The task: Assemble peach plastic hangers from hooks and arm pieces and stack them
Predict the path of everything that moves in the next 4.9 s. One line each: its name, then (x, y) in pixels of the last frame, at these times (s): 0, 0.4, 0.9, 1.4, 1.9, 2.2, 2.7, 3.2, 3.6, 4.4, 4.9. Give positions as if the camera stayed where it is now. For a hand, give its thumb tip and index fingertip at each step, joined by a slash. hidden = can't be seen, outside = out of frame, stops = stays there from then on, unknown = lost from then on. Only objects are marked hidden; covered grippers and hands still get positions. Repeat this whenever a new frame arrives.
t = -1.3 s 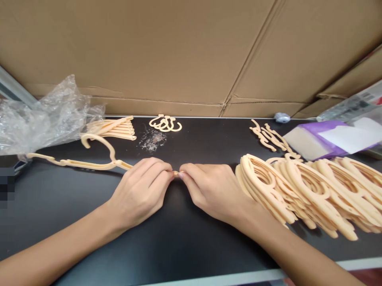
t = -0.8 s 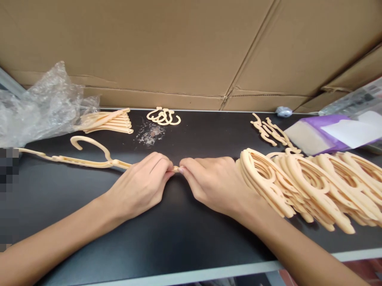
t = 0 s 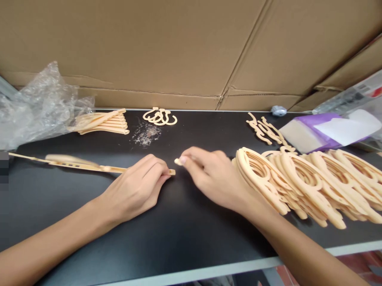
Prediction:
peach folding hanger: (100, 168) (99, 166) (103, 163) (109, 166) (102, 170) (103, 172) (99, 172) (104, 166) (97, 163) (103, 165) (121, 124)
peach notched hanger end piece: (180, 162) (192, 167) (190, 169) (178, 171) (177, 172) (177, 173) (176, 172) (174, 170) (194, 163) (213, 161) (244, 147)
left hand: (166, 175)/(168, 178) (166, 174)/(168, 178) (163, 172)/(170, 172) (164, 172)/(170, 176) (163, 172)/(169, 178) (164, 172)/(168, 179) (163, 171)/(167, 177) (162, 170)/(166, 177) (157, 167)/(166, 170) (159, 180)/(174, 181) (146, 141)/(157, 137)
right hand: (186, 159)/(182, 166) (184, 171)/(189, 171) (183, 167)/(181, 177) (182, 168)/(175, 176) (182, 169)/(177, 177) (183, 170)/(183, 181) (183, 169)/(184, 179) (181, 169)/(180, 174) (173, 184)/(172, 191) (179, 160)/(177, 158) (203, 137)/(200, 141)

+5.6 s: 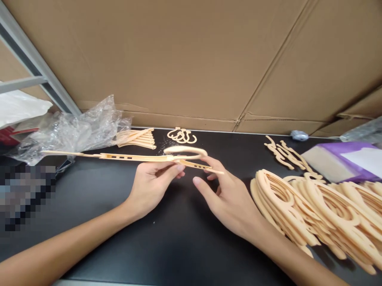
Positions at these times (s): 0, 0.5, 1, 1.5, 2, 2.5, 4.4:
peach folding hanger: (176, 159) (187, 159) (193, 148) (186, 151) (187, 215) (199, 234) (261, 262)
left hand: (185, 165)/(184, 175) (193, 175)/(197, 172) (160, 141)/(149, 124) (165, 147)/(159, 141) (181, 163)/(188, 156) (192, 202)/(176, 198) (184, 169)/(183, 164)
right hand: (198, 180)/(198, 159) (198, 189)/(189, 187) (206, 181)/(201, 183) (202, 183)/(198, 177) (200, 180)/(199, 181) (212, 181)/(203, 177) outside/(284, 257)

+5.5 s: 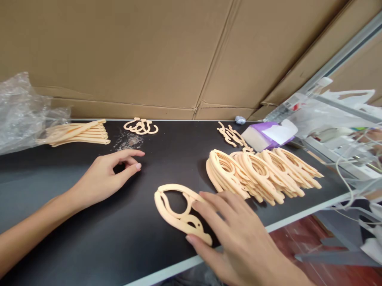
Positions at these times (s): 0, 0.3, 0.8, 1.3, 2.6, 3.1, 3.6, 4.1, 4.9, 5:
peach folding hanger: (182, 213) (189, 212) (227, 170) (223, 171) stops
peach hanger hook: (151, 129) (151, 129) (151, 129) (151, 129) (151, 131) (159, 135) (162, 145) (166, 152) (151, 164) (147, 166)
peach curved hanger arm: hidden hidden hidden hidden (86, 143) (95, 150) (102, 157) (140, 166) (154, 181) (153, 183)
peach hanger hook: hidden hidden hidden hidden hidden (153, 134) (153, 138) (162, 145) stops
left hand: (143, 165)/(143, 156) (142, 165)/(143, 157) (141, 164)/(144, 157) (139, 166)/(145, 159) (99, 148)/(104, 149) (105, 150)/(109, 150) (118, 142)/(120, 137) (136, 159)/(129, 153) (144, 174)/(148, 179) (146, 177)/(150, 181)
right hand: (197, 230)/(193, 208) (207, 222)/(203, 207) (240, 182)/(246, 177) (204, 162)/(208, 149) (157, 138)/(158, 138) (166, 137)/(163, 140) (175, 141)/(176, 151) (180, 154)/(179, 161) (155, 161)/(157, 176) (151, 162)/(156, 179)

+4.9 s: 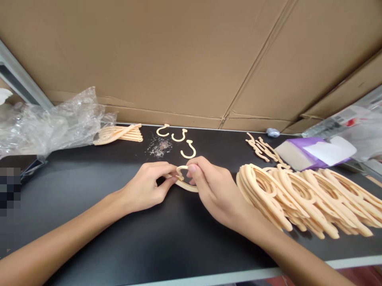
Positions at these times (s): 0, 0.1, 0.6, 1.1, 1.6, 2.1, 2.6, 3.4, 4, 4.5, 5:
peach hanger hook: (186, 168) (181, 170) (192, 169) (207, 161) (200, 165) (192, 172) (188, 172) (198, 165) (196, 168) (194, 168) (189, 171)
peach curved hanger arm: (184, 185) (183, 187) (182, 184) (177, 172) (174, 166) (166, 164) (162, 164) (164, 170) (161, 172) stops
left hand: (176, 177)/(179, 182) (177, 179)/(180, 184) (176, 179)/(181, 184) (162, 167)/(170, 169) (164, 162)/(171, 163) (171, 158)/(168, 144) (180, 179)/(180, 179) (178, 182)/(177, 180) (175, 187)/(175, 186) stops
right hand: (191, 166)/(191, 181) (188, 167)/(190, 184) (182, 177)/(185, 179) (196, 169)/(196, 172) (191, 171)/(191, 174) (184, 178)/(183, 181) (184, 178)/(182, 182) (182, 179)/(191, 180) (180, 183)/(190, 181) (183, 183)/(187, 183) (180, 186)/(180, 187)

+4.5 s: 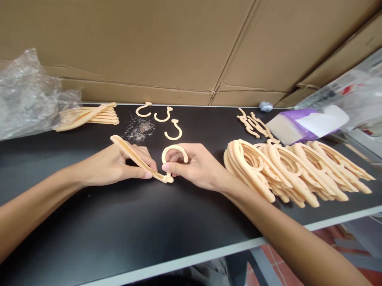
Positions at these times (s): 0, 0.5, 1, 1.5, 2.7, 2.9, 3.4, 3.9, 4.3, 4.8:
peach hanger hook: (173, 152) (169, 156) (166, 159) (181, 142) (188, 136) (187, 137) (177, 144) (167, 159) (153, 132) (138, 115)
peach curved hanger arm: (136, 159) (138, 158) (139, 154) (137, 148) (145, 162) (144, 164) (137, 178) (129, 173) (124, 157) (109, 147)
peach curved hanger arm: hidden hidden hidden hidden (81, 112) (84, 112) (135, 136) (153, 150) (163, 157) (165, 152)
left hand: (156, 173)/(156, 173) (156, 174)/(157, 174) (159, 173)/(158, 173) (158, 160)/(156, 160) (95, 125)/(94, 116) (89, 124)/(93, 120) (135, 139)/(140, 135) (163, 180)/(168, 179) (147, 151)/(151, 152) (142, 141)/(143, 142)
right hand: (163, 169)/(168, 169) (161, 172)/(162, 174) (159, 173)/(160, 176) (166, 154)/(171, 160) (173, 149)/(179, 151) (172, 150)/(179, 153) (162, 162)/(168, 163) (160, 169)/(157, 170) (171, 166)/(162, 160) (183, 153)/(170, 148)

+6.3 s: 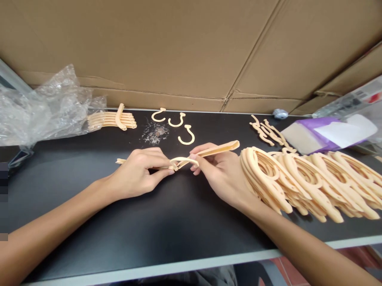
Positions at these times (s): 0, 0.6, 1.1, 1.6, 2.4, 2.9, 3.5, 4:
peach hanger hook: (184, 160) (182, 180) (171, 156) (158, 114) (150, 113) (154, 119) (151, 114) (146, 108)
peach curved hanger arm: (146, 165) (145, 165) (142, 162) (136, 149) (126, 145) (129, 150) (127, 148) (125, 145)
peach curved hanger arm: (209, 152) (205, 160) (204, 156) (196, 146) (176, 145) (178, 149) (177, 148) (173, 146)
peach hanger hook: (187, 137) (187, 137) (187, 137) (187, 137) (184, 163) (185, 165) stops
peach notched hanger end piece: hidden hidden hidden hidden hidden (259, 124) (254, 125) (245, 104)
left hand: (175, 170)/(178, 175) (174, 170)/(180, 172) (173, 165)/(175, 168) (162, 144)/(164, 142) (154, 139)/(155, 140) (157, 143)/(157, 143) (155, 140)/(156, 141) (152, 137)/(151, 137)
right hand: (191, 155)/(190, 159) (190, 161)/(187, 165) (187, 159)/(189, 165) (185, 159)/(186, 162) (190, 171)/(180, 174) (199, 166)/(189, 171) (249, 128)/(251, 124) (257, 109)/(243, 107)

